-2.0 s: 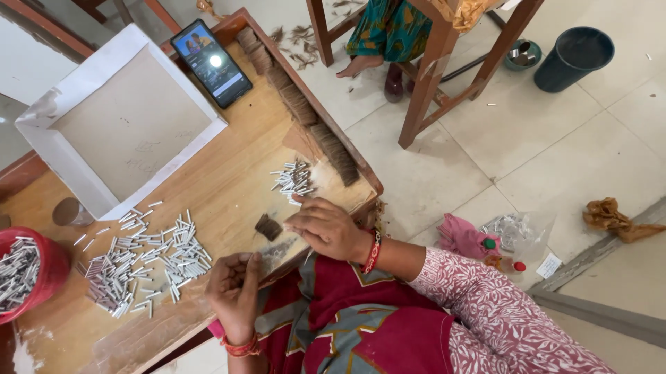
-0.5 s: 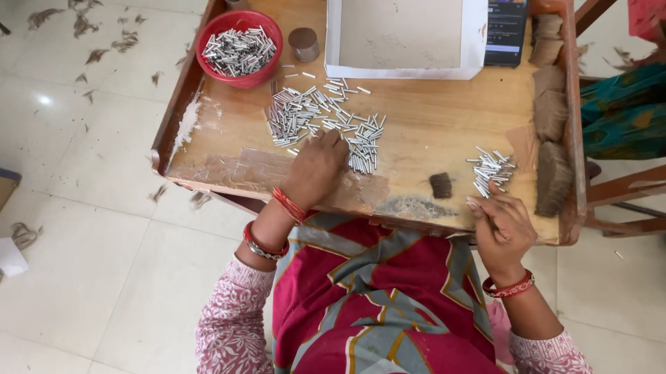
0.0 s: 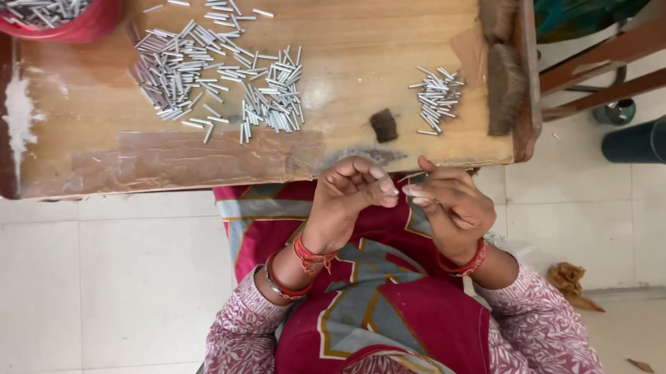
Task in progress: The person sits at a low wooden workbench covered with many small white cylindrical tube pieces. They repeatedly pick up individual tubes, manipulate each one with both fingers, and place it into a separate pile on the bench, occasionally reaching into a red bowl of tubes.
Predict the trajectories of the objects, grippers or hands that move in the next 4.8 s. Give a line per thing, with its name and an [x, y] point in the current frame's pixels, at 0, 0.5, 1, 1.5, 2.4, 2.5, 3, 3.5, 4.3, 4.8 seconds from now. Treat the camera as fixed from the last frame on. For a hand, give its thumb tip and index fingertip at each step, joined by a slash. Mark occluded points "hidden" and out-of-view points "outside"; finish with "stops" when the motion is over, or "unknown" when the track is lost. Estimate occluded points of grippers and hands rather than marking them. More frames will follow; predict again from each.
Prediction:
thin flat metal blade: [414, 177] [410, 154] [408, 151] [421, 143] hidden hidden hidden [413, 140] [410, 160] [401, 165]
left hand: [382, 184]/[381, 177] [387, 172]/[385, 167] [384, 170]/[381, 164] [387, 162]/[383, 156] [381, 175]/[376, 165] [378, 176]/[377, 165] [373, 179]/[371, 172] [382, 178]/[382, 174] [391, 127]/[391, 119] [391, 134]/[391, 112]
right hand: [417, 195]/[416, 185] [410, 180]/[411, 174] [406, 180]/[404, 170] [416, 174]/[412, 158] [418, 187]/[413, 168] [419, 186]/[414, 166] [411, 192]/[406, 169] [404, 189]/[399, 170] [430, 147]/[404, 139] [409, 155]/[403, 148]

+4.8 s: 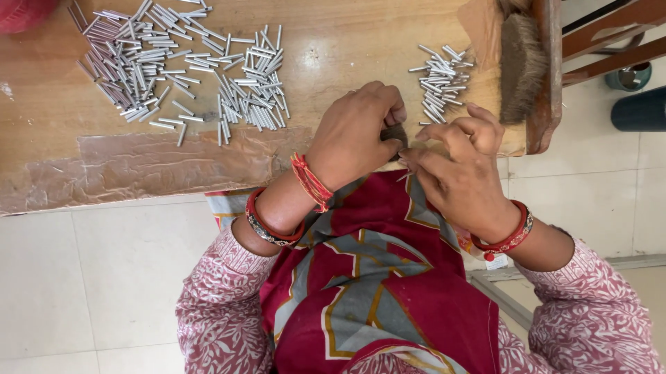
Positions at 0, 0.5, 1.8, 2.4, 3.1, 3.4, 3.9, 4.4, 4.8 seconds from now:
small dark brown bristle bundle: [393, 136] [389, 122] [386, 117] stops
thin flat metal blade: [405, 177] [404, 178] [415, 166] [403, 178] [418, 170] [418, 170] [422, 170] [415, 183] [421, 172]
left hand: [393, 142]/[393, 118] [387, 126]/[389, 104] [398, 188]/[398, 190] [273, 94]/[273, 93] [394, 186]/[395, 175] [399, 188]/[399, 182] [391, 181]/[387, 170] [390, 184]/[387, 174] [391, 188]/[387, 177]
right hand: [413, 165]/[407, 159] [416, 172]/[409, 161] [413, 199]/[405, 178] [421, 181]/[414, 173] [431, 192]/[427, 187] [426, 194]/[429, 189] [418, 192]/[412, 179] [413, 194]/[410, 168] [427, 197]/[412, 182]

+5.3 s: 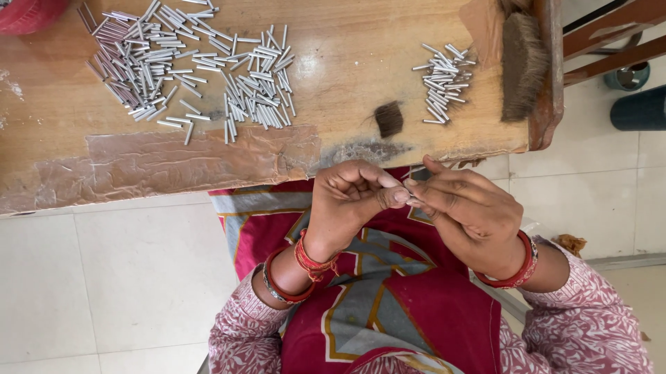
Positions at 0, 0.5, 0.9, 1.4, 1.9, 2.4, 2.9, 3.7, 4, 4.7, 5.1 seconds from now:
small dark brown bristle bundle: [388, 118] [388, 118] [388, 118] [396, 145] [396, 138] [390, 128] stops
small silver-white tube: [412, 198] [412, 196] [419, 168] hidden hidden hidden hidden hidden hidden hidden hidden
left hand: [397, 193]/[391, 185] [398, 188]/[394, 183] [402, 163]/[401, 157] [392, 138]/[394, 130] [396, 147]/[396, 124] [391, 135]/[390, 110] [366, 158]/[355, 145] [407, 187]/[404, 190] [391, 183]/[393, 177] [368, 155]/[378, 134] [396, 191]/[397, 183]
right hand: [427, 197]/[415, 183] [426, 198]/[416, 180] [429, 178]/[422, 167] [438, 163]/[408, 157] [412, 168]/[407, 158] [417, 174]/[410, 166] [413, 184]/[407, 170] [414, 199]/[410, 178] [424, 188]/[413, 179] [422, 187]/[416, 179] [427, 199]/[424, 191]

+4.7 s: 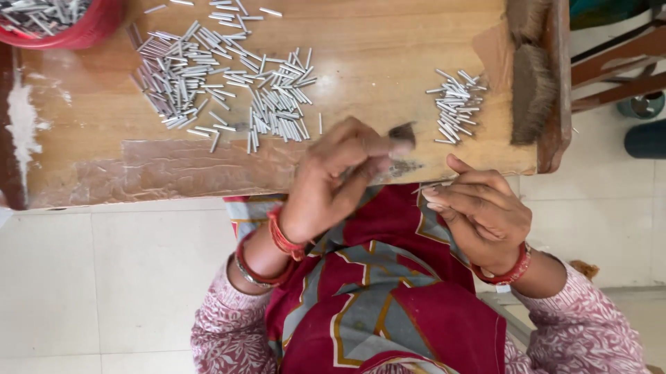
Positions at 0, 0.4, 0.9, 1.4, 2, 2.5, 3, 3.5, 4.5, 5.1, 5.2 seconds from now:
small dark brown bristle bundle: [402, 136] [402, 136] [402, 136] [402, 136] [402, 136] [404, 136] [411, 158] [410, 154] [404, 135] stops
small silver-white tube: hidden [427, 209] [424, 210] [422, 200] [426, 202] [452, 142] hidden hidden hidden hidden hidden
left hand: [385, 165]/[397, 145] [410, 200]/[411, 192] [407, 199]/[406, 192] [406, 195]/[403, 185] [409, 201]/[407, 191] [403, 140]/[400, 127] [409, 155]/[409, 143] [411, 160]/[409, 137] [394, 185]/[386, 171] [416, 203]/[413, 204] [419, 204]/[419, 207]
right hand: [435, 197]/[430, 189] [439, 209]/[437, 201] [428, 211]/[432, 201] [429, 200]/[427, 184] [433, 208]/[430, 189] [458, 146]/[459, 137] [448, 175]/[421, 172] [429, 177]/[422, 174] [421, 194]/[424, 183] [425, 213]/[425, 188] [427, 211]/[424, 193]

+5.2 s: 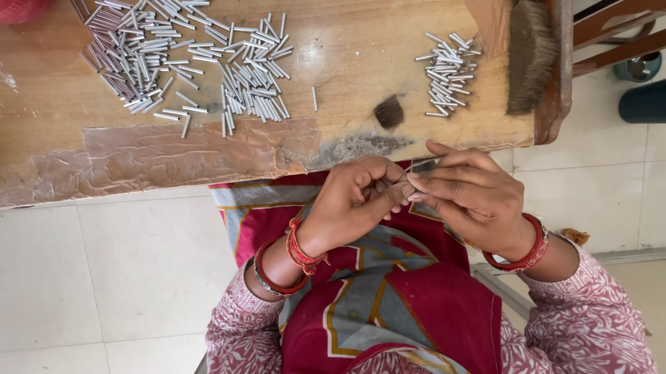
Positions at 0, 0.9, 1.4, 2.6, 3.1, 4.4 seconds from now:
small dark brown bristle bundle: [389, 112] [389, 112] [389, 112] [389, 112] [389, 112] [399, 135]
small silver-white tube: [314, 99] [390, 147] [415, 196] [411, 186] [415, 193] hidden
thin flat metal blade: [423, 165] [422, 167] [423, 164] [418, 177] [420, 167] [410, 171]
left hand: [408, 189]/[408, 191] [383, 151]/[384, 130] [398, 187]/[400, 178] [394, 185]/[392, 174] [398, 191]/[397, 180] [398, 137]/[399, 113]
right hand: [416, 195]/[412, 176] [429, 182]/[426, 173] [428, 195]/[428, 188] [410, 200]/[415, 160] [428, 194]/[419, 177] [414, 160]/[410, 153]

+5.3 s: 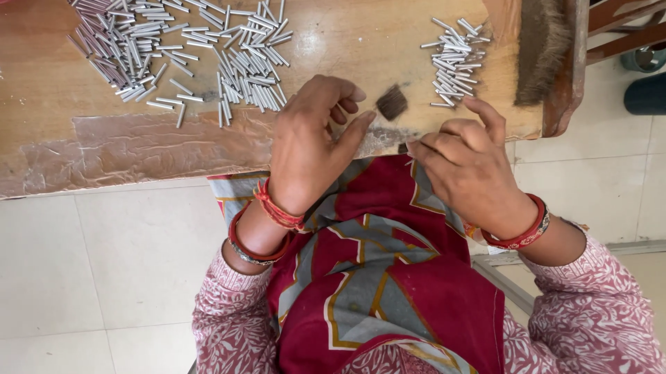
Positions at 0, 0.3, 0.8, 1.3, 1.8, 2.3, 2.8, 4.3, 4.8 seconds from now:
thin flat metal blade: [410, 162] [414, 165] [423, 171] [412, 160] [410, 163] [408, 161] [414, 160] [426, 156] [424, 158]
left hand: [366, 118]/[355, 98] [390, 159]/[382, 145] [403, 171]/[405, 171] [387, 156]/[387, 150] [272, 46]/[274, 29] [267, 49]/[267, 52] [340, 107]/[361, 74] [395, 169]/[391, 158] [399, 175]/[394, 164]
right hand: [422, 158]/[411, 148] [414, 171]/[413, 157] [415, 183]/[420, 154] [432, 169]/[419, 160] [435, 165]/[422, 153] [433, 171]/[420, 160] [430, 168]/[423, 160] [417, 174]/[412, 157] [424, 177]/[416, 160]

